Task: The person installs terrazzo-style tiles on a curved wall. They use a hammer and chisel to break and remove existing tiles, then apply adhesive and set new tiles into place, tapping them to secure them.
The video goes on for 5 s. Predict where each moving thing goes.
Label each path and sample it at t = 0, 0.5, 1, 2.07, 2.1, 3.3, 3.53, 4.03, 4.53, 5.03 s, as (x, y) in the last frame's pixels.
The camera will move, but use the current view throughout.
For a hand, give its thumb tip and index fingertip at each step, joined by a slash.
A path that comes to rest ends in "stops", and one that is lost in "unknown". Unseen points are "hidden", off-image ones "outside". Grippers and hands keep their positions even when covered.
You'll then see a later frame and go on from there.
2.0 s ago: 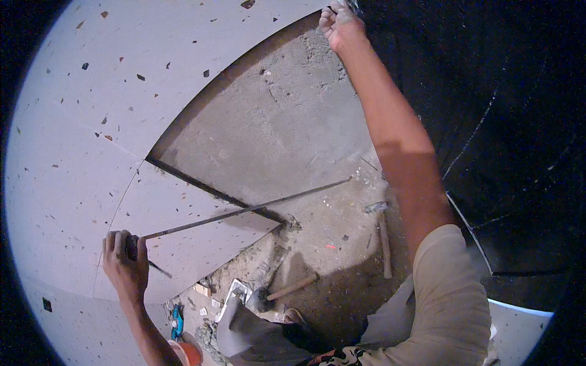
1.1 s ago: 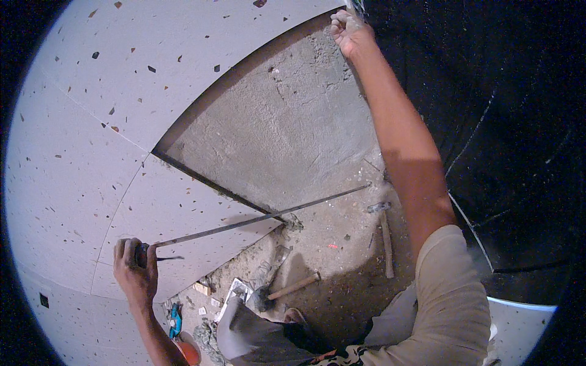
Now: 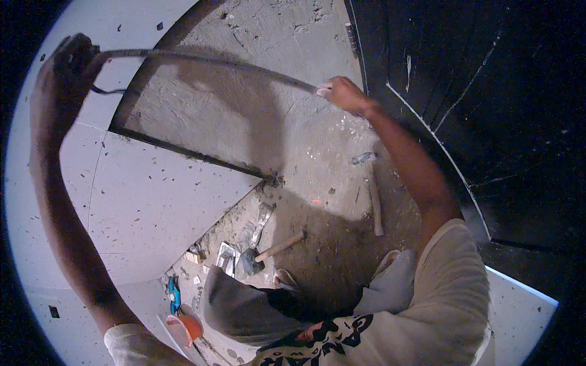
tape measure: (84, 59) (159, 16) outside outside outside outside outside (277, 15) (145, 53) (63, 117)
right hand: (319, 94)/(324, 90) (323, 87)/(325, 84) (326, 83)/(329, 80) (332, 82)/(334, 81) (333, 81)/(334, 81) (332, 85)/(333, 81) (336, 84)/(337, 79) (330, 92)/(332, 82) (325, 115)/(324, 107) (338, 122)/(338, 114)

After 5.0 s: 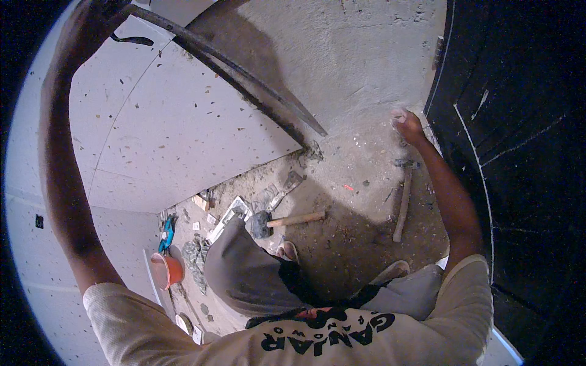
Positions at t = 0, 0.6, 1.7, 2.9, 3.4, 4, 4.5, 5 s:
tape measure: (128, 9) (133, 9) (142, 10) (151, 31) (166, 32) (112, 66) (145, 212) (217, 235)
steel hammer with wooden handle: (406, 194) (406, 194) (406, 194) (401, 197) (418, 193) (390, 159) (361, 168) (343, 163)
left hand: (138, 5)/(117, 8) (137, 10)/(129, 10) outside (143, 0)/outside outside (100, 66)/(97, 55) (155, 208)/(149, 201) (263, 216)/(262, 206)
right hand: (394, 121)/(396, 113) (401, 124)/(403, 116) (401, 121)/(403, 119) (401, 183)/(408, 179) (408, 183)/(418, 177) (386, 160)/(393, 151) (362, 167)/(369, 155) (345, 159)/(354, 148)

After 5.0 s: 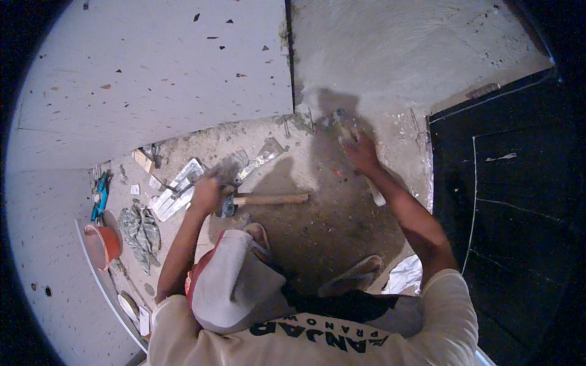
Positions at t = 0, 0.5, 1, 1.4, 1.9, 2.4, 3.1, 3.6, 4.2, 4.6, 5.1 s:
steel hammer with wooden handle: (357, 154) (331, 130) (328, 134) (334, 141) (355, 168) (344, 166) stops
left hand: (229, 190)/(228, 176) (291, 154)/(287, 151) (287, 152)/(285, 149) (279, 153)/(276, 150) (192, 187)/(181, 181) (186, 225)/(171, 216) (187, 216)/(174, 212) (156, 203)/(155, 197) (151, 188)/(152, 190) (160, 181)/(155, 186) (157, 174)/(155, 178)
right hand: (342, 140)/(352, 130) (326, 130)/(339, 121) (321, 133)/(334, 125) (329, 136)/(342, 126) (355, 159)/(362, 156) (324, 144)/(329, 140) (333, 147)/(336, 140) (335, 150)/(336, 144) (325, 157)/(324, 150) (322, 149)/(324, 143) (326, 133)/(332, 132)

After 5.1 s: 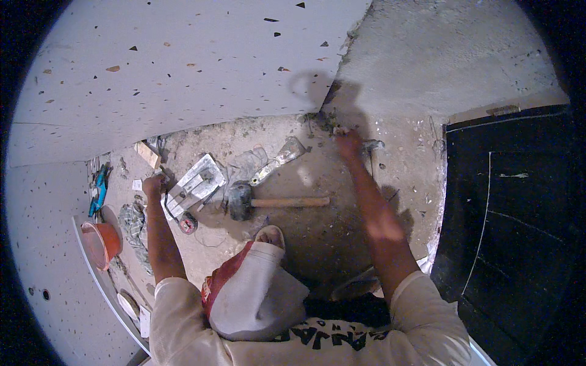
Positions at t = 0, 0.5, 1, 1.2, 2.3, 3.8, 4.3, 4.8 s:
small metal chisel: hidden (160, 193) (231, 159) (267, 149) (334, 136) (333, 141) (328, 137) (323, 134)
left hand: (159, 177)/(156, 180) (169, 181)/(162, 183) (240, 154)/(238, 153) (278, 145)/(276, 143) (330, 128)/(321, 126) (329, 129)/(324, 130) (334, 137)/(327, 139) (325, 134)/(322, 134)
right hand: (335, 133)/(341, 132) (328, 133)/(336, 132) (329, 136)/(333, 137) (325, 137)/(329, 136) (328, 136)/(330, 138) (327, 146)/(332, 146) (327, 154)/(333, 153) (405, 194)/(403, 187)

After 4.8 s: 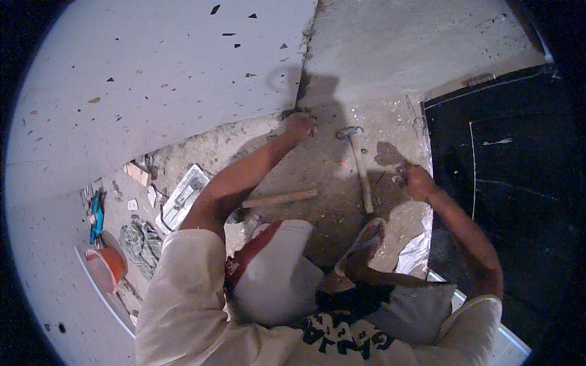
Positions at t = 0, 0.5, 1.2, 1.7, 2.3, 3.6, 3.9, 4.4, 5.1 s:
steel hammer with wooden handle: (359, 163) (359, 163) (364, 164) (367, 153) (348, 170) (351, 160) (355, 145) (353, 146) (357, 140)
left hand: (315, 128)/(311, 128) (316, 123)/(317, 123) (311, 119)/(312, 117) stops
right hand: (397, 181)/(395, 175) (364, 175)/(367, 167) (357, 171)/(355, 172) (363, 166)/(366, 153) (351, 182)/(353, 164) (353, 176)/(353, 161) (350, 161)/(354, 147) stops

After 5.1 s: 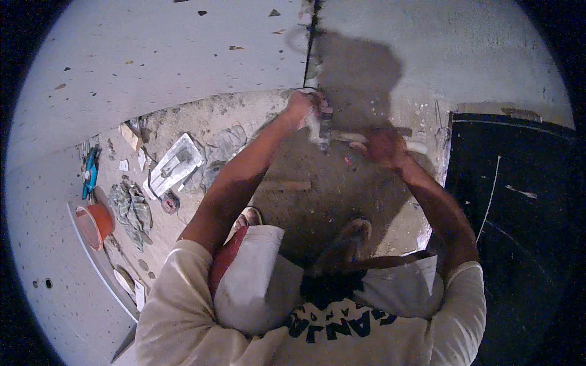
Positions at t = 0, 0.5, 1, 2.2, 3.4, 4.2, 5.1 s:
steel hammer with wooden handle: (363, 139) (354, 167) (360, 140) (359, 147) (355, 170) (357, 163) (389, 170)
right hand: (352, 153)/(361, 140) (353, 167)/(362, 151) (353, 156)/(368, 142) (353, 157)/(362, 144) (354, 171)/(358, 150) (354, 164)/(359, 145) (383, 179)/(388, 168)

